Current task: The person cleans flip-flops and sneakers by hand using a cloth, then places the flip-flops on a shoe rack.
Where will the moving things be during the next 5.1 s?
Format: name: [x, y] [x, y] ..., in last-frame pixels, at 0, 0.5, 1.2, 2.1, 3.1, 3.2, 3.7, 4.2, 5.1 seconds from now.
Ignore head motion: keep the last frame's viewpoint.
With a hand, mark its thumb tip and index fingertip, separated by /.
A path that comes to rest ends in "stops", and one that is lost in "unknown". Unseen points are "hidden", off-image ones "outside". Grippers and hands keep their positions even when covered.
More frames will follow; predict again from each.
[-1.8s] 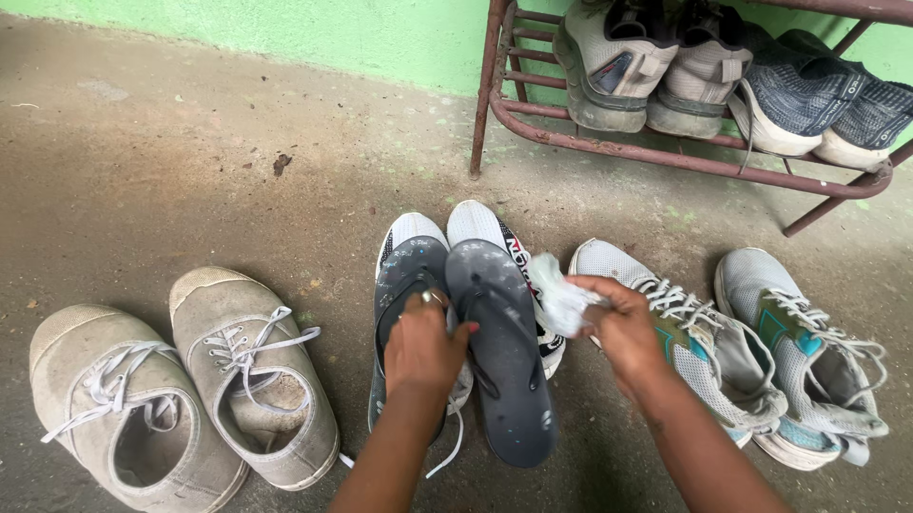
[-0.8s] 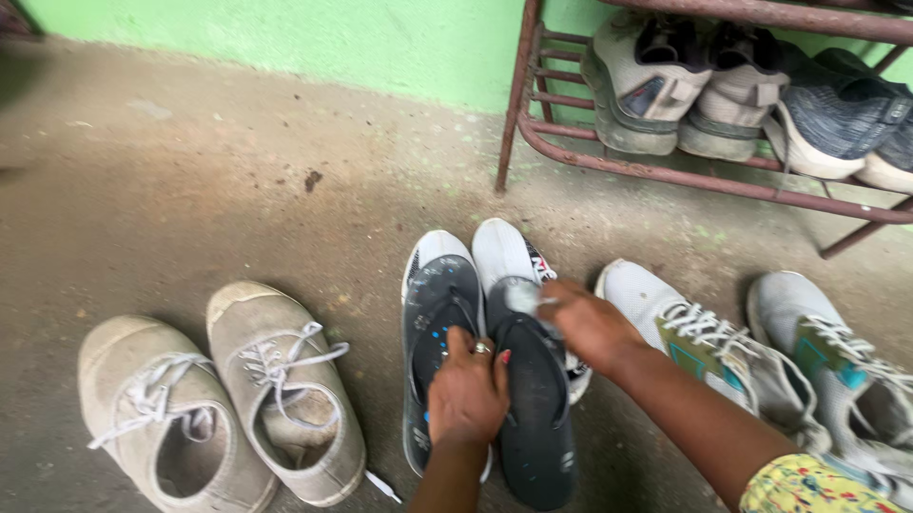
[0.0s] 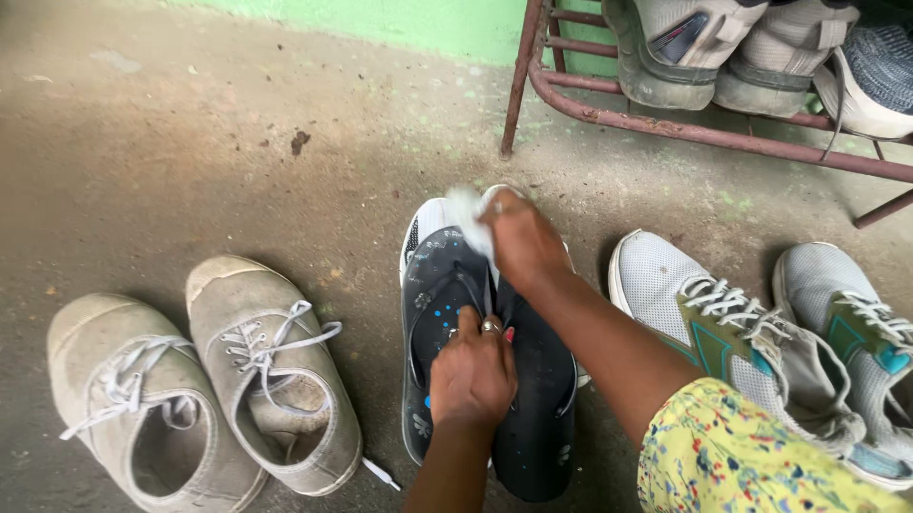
white cleaning cloth: [469, 218] [434, 240] [498, 250] [519, 253] [529, 365] [539, 373] [533, 335] [539, 355] [528, 368]
dark flip-flop with blue dots: [442, 339] [441, 342] [441, 330] [444, 283] [450, 279] [452, 276] [454, 271] [451, 268] [448, 258]
plain dark flip-flop: [536, 378] [542, 366] [535, 357] [522, 308] [527, 296] [528, 293] stops
left hand: [507, 336]/[493, 341] [508, 331]/[497, 336] [501, 326]/[490, 336] [497, 272]/[476, 270] [506, 280]/[488, 275] [506, 294]/[486, 277] [493, 317]/[483, 291] [486, 322]/[481, 291] [490, 300]/[486, 295]
right hand: [497, 242]/[472, 228] [451, 237]/[442, 221] [542, 260]/[501, 230] [521, 302]/[515, 279] [561, 384]/[541, 370] [569, 378]/[545, 365] [554, 361]/[533, 336] [555, 375]/[534, 355] [541, 384]/[524, 371]

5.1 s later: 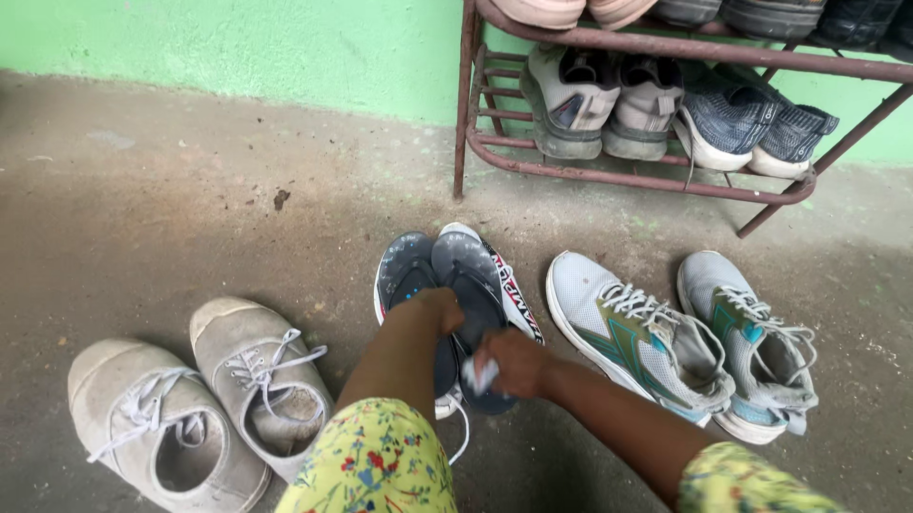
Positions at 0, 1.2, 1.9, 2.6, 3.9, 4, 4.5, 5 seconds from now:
white cleaning cloth: [481, 375] [471, 345] [430, 348] [427, 354] [474, 279] [471, 292] [466, 324] [468, 343]
left hand: [449, 324]/[446, 321] [454, 323]/[457, 306] [463, 294]/[456, 319] [459, 302]/[451, 321] [454, 315]/[441, 311] [447, 315]/[445, 309] [447, 312]/[446, 304] [443, 322]/[448, 305]
right hand: [493, 387]/[478, 377] [493, 360]/[468, 344] [441, 355]/[418, 336] [437, 366]/[415, 346] [484, 328]/[471, 296] [487, 332]/[471, 304] [485, 343]/[469, 325] [485, 359]/[474, 344]

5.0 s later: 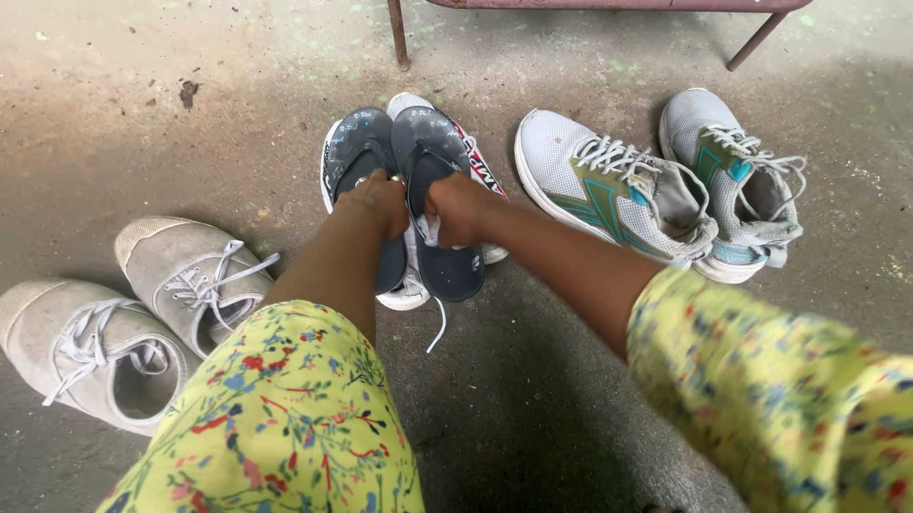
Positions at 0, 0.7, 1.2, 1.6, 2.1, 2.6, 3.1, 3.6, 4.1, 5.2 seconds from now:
white cleaning cloth: [428, 228] [423, 190] [429, 214] [425, 210] [415, 217] [449, 210] [463, 263] [418, 155] [417, 187] [420, 188]
dark flip-flop with blue dots: [362, 174] [363, 169] [361, 172] [358, 175] [354, 175] [345, 124] [368, 184] [359, 127] [361, 153] [362, 156]
plain dark flip-flop: [435, 197] [437, 199] [438, 189] [437, 193] [434, 201] [429, 181] [448, 240] [442, 191] [441, 209] [443, 210]
left hand: [396, 208]/[401, 188] [388, 214]/[398, 183] [389, 220]/[395, 205] [384, 224]/[391, 208] [383, 222]/[388, 208] [373, 237]/[378, 222] [369, 241]/[372, 227] [383, 227]/[386, 217] [394, 219]/[398, 210] [401, 215]/[400, 207]
right hand: [449, 243]/[436, 228] [446, 235]/[422, 200] [441, 240]/[431, 212] [448, 238]/[428, 214] [434, 237]/[429, 218] [439, 220]/[436, 196] [457, 266]/[433, 249] [446, 195]/[435, 185] [443, 218]/[431, 202] [437, 217]/[427, 194]

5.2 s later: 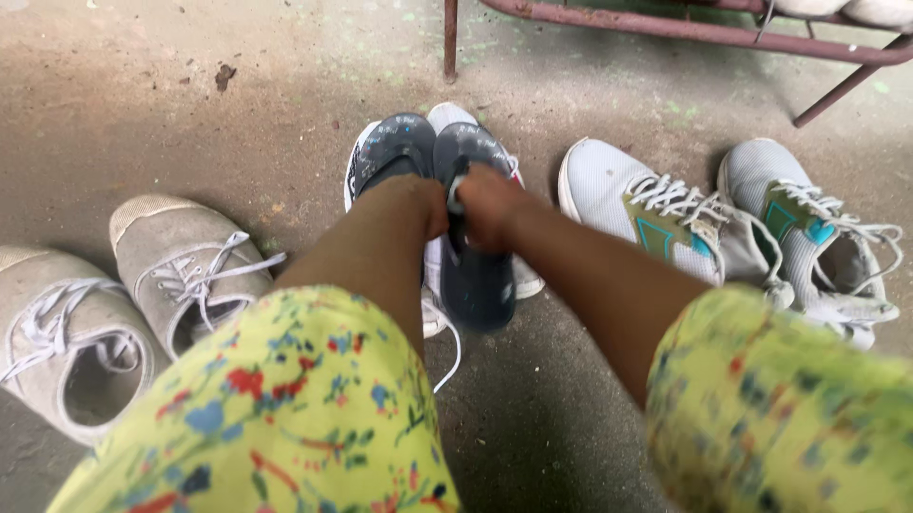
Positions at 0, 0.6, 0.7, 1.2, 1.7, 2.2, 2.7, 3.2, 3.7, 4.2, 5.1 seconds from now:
white cleaning cloth: [456, 195] [463, 202] [457, 231] [459, 253] [477, 270] [475, 215] [554, 182] [600, 186] [600, 186] [600, 186] hidden
dark flip-flop with blue dots: [394, 157] [394, 162] [391, 159] [393, 159] [395, 162] [393, 181] [401, 219] [400, 198] [400, 210] [463, 56] outside
plain dark flip-flop: [474, 228] [472, 227] [469, 227] [471, 225] [474, 226] [473, 234] [478, 256] [483, 217] [478, 216] [571, 89] outside
left hand: [426, 227]/[426, 220] [417, 225]/[425, 215] [420, 221]/[425, 212] [421, 233]/[425, 226] [422, 228]/[425, 221] [413, 229]/[420, 223] [402, 224]/[406, 192] [405, 214]/[365, 215] [400, 200]/[365, 212] [443, 63]/[403, 69] outside
right hand: [467, 235]/[459, 208] [472, 237]/[458, 203] [480, 243]/[451, 220] [479, 260]/[462, 242] [495, 285]/[473, 273] [478, 251]/[469, 219] [538, 209]/[550, 208] [498, 242]/[536, 227] [481, 239]/[520, 218] [588, 134]/[601, 124] outside

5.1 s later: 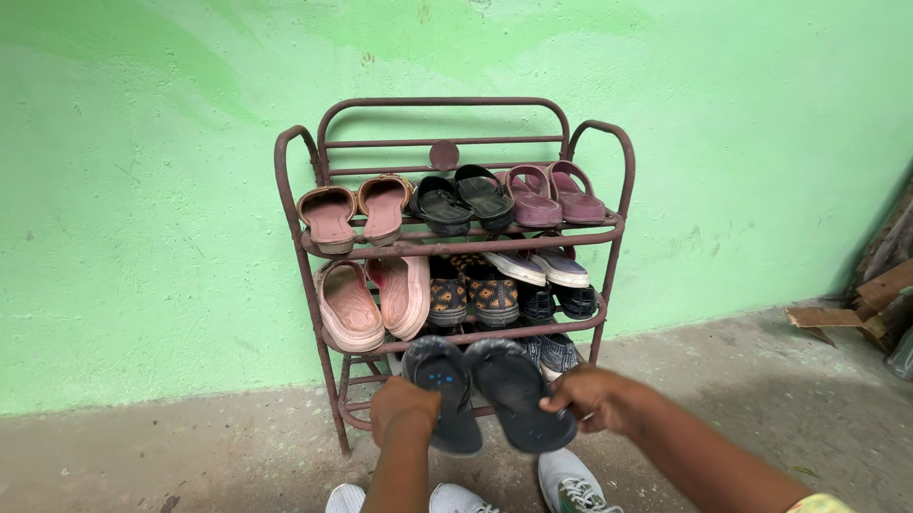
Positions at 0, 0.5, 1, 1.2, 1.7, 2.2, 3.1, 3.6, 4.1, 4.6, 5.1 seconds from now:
dark flip-flop with blue dots: [442, 392] [441, 338] [434, 326] [435, 317] [429, 304] [437, 286] [439, 274] [422, 272] stops
plain dark flip-flop: [519, 395] [525, 339] [503, 322] [493, 312] [483, 281] [477, 277] [477, 272] [462, 273] stops
white Champion sneaker: [345, 500] [345, 500] [345, 500] [345, 500] [345, 500] [345, 500] [345, 500] [345, 500] [345, 500] [345, 500] outside
left hand: [434, 396]/[410, 398] [432, 338]/[410, 351] [423, 323]/[407, 339] [422, 312]/[405, 325] [417, 298]/[400, 302] [425, 278]/[400, 278] [464, 302]/[427, 285] [440, 319]/[406, 274] [355, 448]/[340, 405] outside outside
right hand: [538, 403]/[540, 399] [547, 353]/[552, 346] [519, 331]/[523, 325] [511, 320]/[515, 315] [495, 282]/[497, 280] [482, 279]/[487, 277] [481, 295]/[496, 277] [476, 295]/[503, 272] [400, 403]/[409, 381] outside outside

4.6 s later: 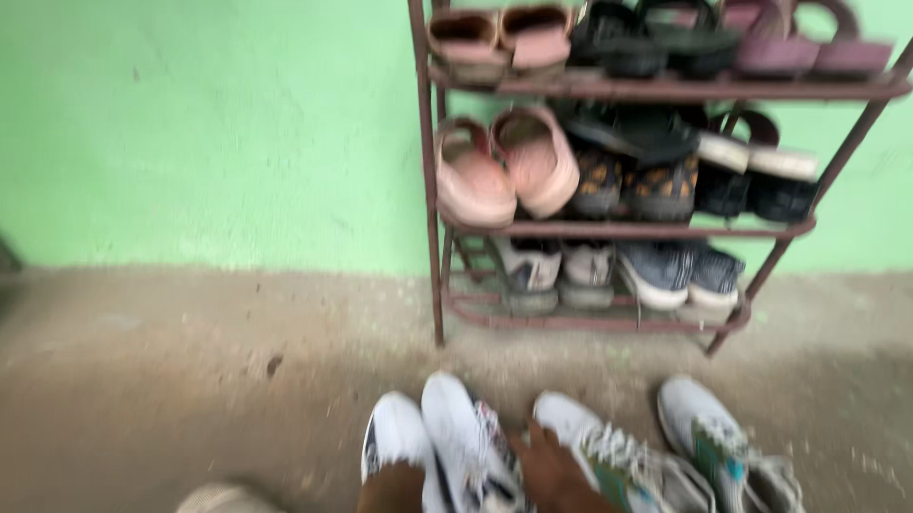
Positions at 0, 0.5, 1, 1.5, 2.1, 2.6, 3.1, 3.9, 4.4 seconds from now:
white cleaning cloth: [531, 467] [526, 463] [475, 476] [476, 477] [468, 486] [472, 485] [475, 484] [474, 461] [470, 488]
white Champion sneaker: [397, 449] [398, 435] [394, 455] [387, 479] [385, 487] [383, 494] [374, 493] outside [414, 496]
left hand: [420, 505]/[413, 473] [429, 510]/[421, 476] outside/[426, 481] outside/[431, 475] outside/[432, 478] outside/[432, 477] outside/[446, 490] outside/[433, 492] [445, 458]/[435, 467]
right hand: [533, 472]/[509, 433] [545, 472]/[527, 452] [490, 469]/[479, 463] [479, 495]/[472, 485] [480, 492]/[477, 482] [483, 497]/[478, 477] [491, 507]/[479, 486] [467, 474]/[475, 449] outside/[466, 470]

